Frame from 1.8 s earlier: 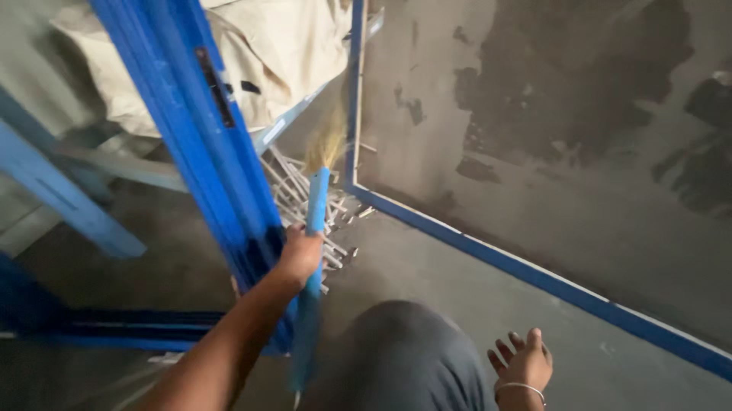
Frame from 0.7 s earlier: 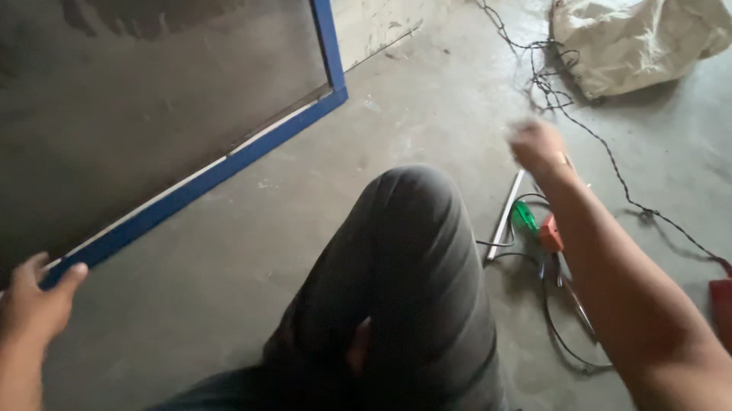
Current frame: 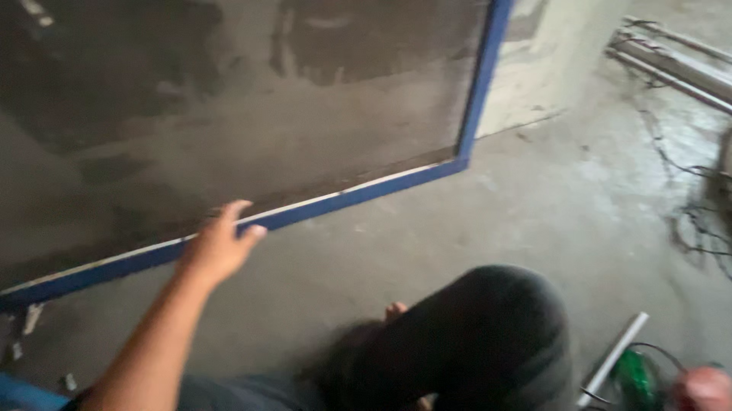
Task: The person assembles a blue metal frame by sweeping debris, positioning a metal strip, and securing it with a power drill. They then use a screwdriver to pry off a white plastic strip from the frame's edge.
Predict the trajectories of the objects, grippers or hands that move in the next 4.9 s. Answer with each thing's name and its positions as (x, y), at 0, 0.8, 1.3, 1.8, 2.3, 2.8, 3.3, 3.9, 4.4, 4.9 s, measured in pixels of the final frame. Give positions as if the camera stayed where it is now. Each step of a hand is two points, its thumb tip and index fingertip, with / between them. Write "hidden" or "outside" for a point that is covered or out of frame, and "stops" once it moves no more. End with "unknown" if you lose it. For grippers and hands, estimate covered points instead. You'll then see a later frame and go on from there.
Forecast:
orange corded power drill: (703, 390) (448, 130) (387, 155) (373, 159) (325, 134) (319, 135) (317, 137) (166, 197) (153, 211) (95, 209)
left hand: (259, 230)/(241, 202) (272, 241)/(255, 219) (258, 237)/(241, 225) (260, 240)/(242, 223) (263, 248)/(245, 231) (259, 249)/(241, 229) (253, 242)/(235, 224) (177, 256)/(173, 247) (175, 255)/(179, 250) (166, 256)/(171, 250)
right hand: (658, 342)/(665, 359) (423, 189)/(436, 188) (399, 190)/(409, 182) (397, 192)/(404, 183) (369, 161)/(376, 156) (364, 159)/(372, 157) (363, 162)/(373, 160) (227, 219)/(235, 211) (210, 230)/(220, 222) (165, 225)/(170, 220)

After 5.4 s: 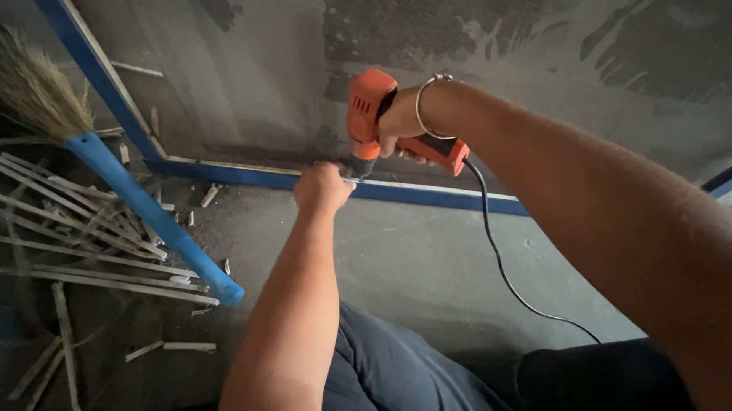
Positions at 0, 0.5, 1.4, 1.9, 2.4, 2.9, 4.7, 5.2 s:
orange corded power drill: (373, 114) (434, 124) outside outside outside outside hidden hidden
blue metal frame with dark panel: (412, 69) (412, 69) (412, 69) (412, 69) (412, 69) (412, 69) (412, 69) (427, 77)
left hand: (353, 185)/(342, 173) (362, 178)/(356, 178) (504, 205)/(488, 200) (424, 182)/(407, 178) (557, 206)/(554, 187) (623, 210)/(617, 216) (88, 25)/(17, 42) outside/(145, 7)
right hand: (387, 155)/(396, 154) (431, 164)/(437, 160) outside/(729, 236) outside outside outside unknown

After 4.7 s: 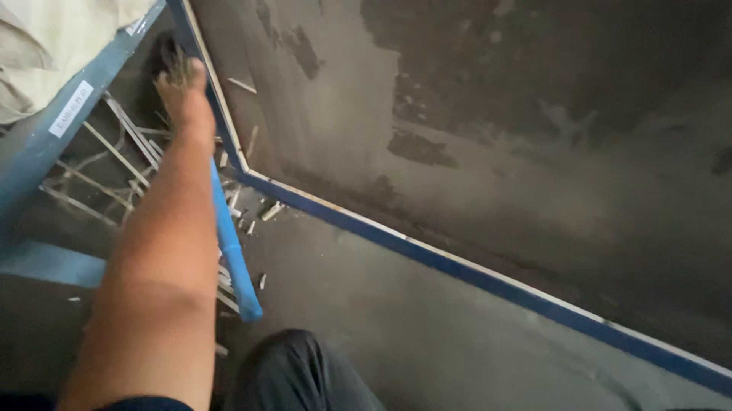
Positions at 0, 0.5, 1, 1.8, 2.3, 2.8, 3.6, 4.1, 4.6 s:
grass broom with blue handle: (218, 194) (218, 194) (218, 194) (200, 164) (144, 179) (185, 235) (93, 399) outside (81, 347)
orange corded power drill: hidden hidden hidden (584, 339) (557, 322) (553, 331) (552, 314) (553, 315) (585, 321)
blue metal frame with dark panel: (480, 137) (494, 131) (619, 160) (653, 218) stops
left hand: (205, 55)/(166, 61) (238, 25)/(250, 45) (443, 112)/(433, 124) (255, 216)/(238, 225) (172, 296)/(176, 326) (220, 254)/(216, 257) outside outside (53, 396)/(47, 363)

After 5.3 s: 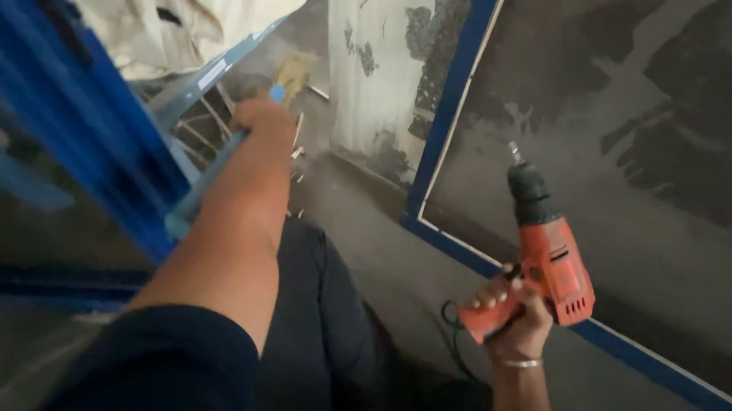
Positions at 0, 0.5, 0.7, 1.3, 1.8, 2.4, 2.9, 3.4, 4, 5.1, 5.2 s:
grass broom with blue handle: (274, 97) (314, 175) stops
orange corded power drill: (551, 268) (588, 268) (589, 252) (515, 244) (472, 189) (468, 183) (499, 199) (555, 335) (525, 336) (525, 305) (522, 289)
blue metal frame with dark panel: (606, 166) (606, 166) (610, 191) (590, 198) (602, 199) (608, 208) (632, 215) (649, 211) (654, 229) (627, 200) (627, 188)
left hand: (285, 105)/(264, 88) (409, 211)/(402, 209) (427, 242)/(417, 228) (430, 245)/(423, 236) (432, 243)/(423, 234) (443, 253)/(439, 242) (456, 252)/(447, 250) (415, 267)/(406, 257) (402, 241)/(384, 236) (420, 225)/(408, 194) (422, 223)/(411, 196)
right hand: (517, 284)/(510, 272) (556, 294)/(564, 288) (558, 284)/(568, 288) (497, 268)/(505, 273) (491, 221)/(495, 224) (484, 217)/(489, 218) (499, 237)/(510, 243) (532, 357)/(530, 360) (513, 345)/(506, 355) (510, 324)/(507, 327) (505, 306)/(502, 308)

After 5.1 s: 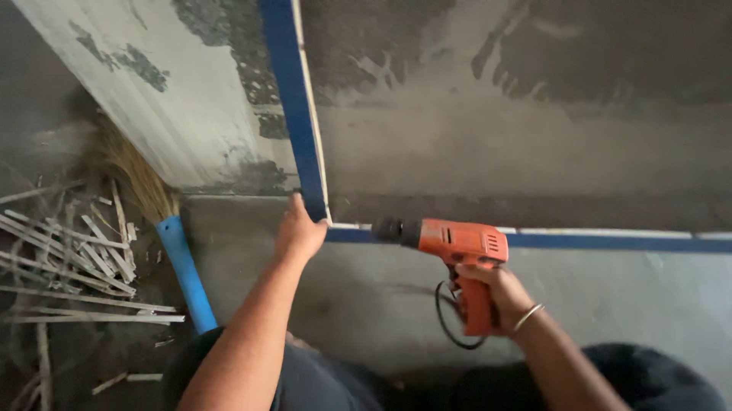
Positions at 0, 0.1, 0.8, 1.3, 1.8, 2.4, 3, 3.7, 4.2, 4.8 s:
orange corded power drill: (461, 245) (453, 233) (422, 242) (422, 242) (422, 242) (418, 241) (424, 242) (439, 252) (471, 230) (459, 121)
blue metal frame with dark panel: (515, 120) (509, 108) (471, 116) (468, 117) (465, 118) (462, 121) (467, 120) (481, 108) (496, 83) (499, 33)
left hand: (327, 218)/(296, 193) (327, 215)/(301, 193) (331, 218)/(301, 193) (331, 217)/(297, 192) (331, 218)/(299, 191) (333, 215)/(308, 199) (335, 218)/(303, 201) (335, 204)/(339, 214) (334, 212)/(338, 209) (298, 79)/(246, 45)
right hand: (459, 271)/(456, 272) (448, 259)/(444, 259) (415, 264)/(415, 261) (414, 265)/(413, 261) (415, 266)/(414, 261) (408, 263)/(401, 267) (416, 262)/(408, 266) (432, 272)/(423, 276) (460, 254)/(447, 255) (441, 159)/(429, 157)

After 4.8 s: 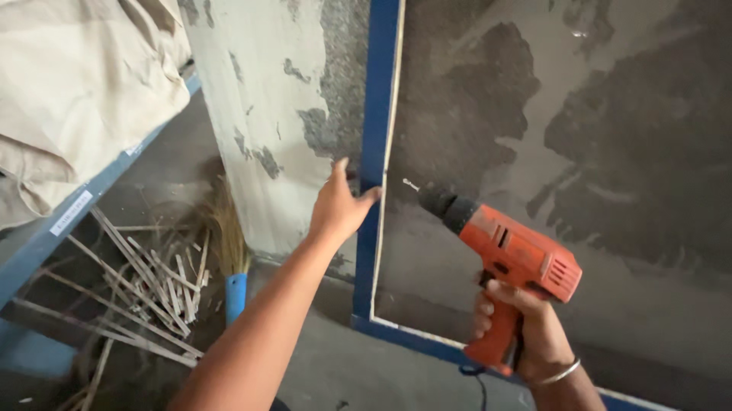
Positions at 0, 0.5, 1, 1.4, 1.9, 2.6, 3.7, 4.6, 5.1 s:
orange corded power drill: (515, 257) (492, 243) (482, 250) (498, 221) (508, 218) (510, 225) (552, 292) (565, 288) hidden
blue metal frame with dark panel: (560, 188) (544, 187) (543, 184) (549, 179) (558, 175) (559, 175) (573, 185) (598, 171) (604, 114)
left hand: (380, 191)/(347, 161) (390, 179)/(368, 161) (391, 178)/(372, 165) (395, 182)/(373, 163) (391, 183)/(371, 162) (386, 179)/(387, 164) (388, 179)/(386, 167) (348, 208)/(340, 201) outside/(369, 12)
right hand: (493, 287)/(482, 282) (469, 269)/(460, 265) (449, 271)/(444, 271) (471, 248)/(469, 250) (484, 244)/(476, 246) (490, 253)/(480, 253) (527, 313)/(514, 310) (538, 314)/(525, 310) unknown

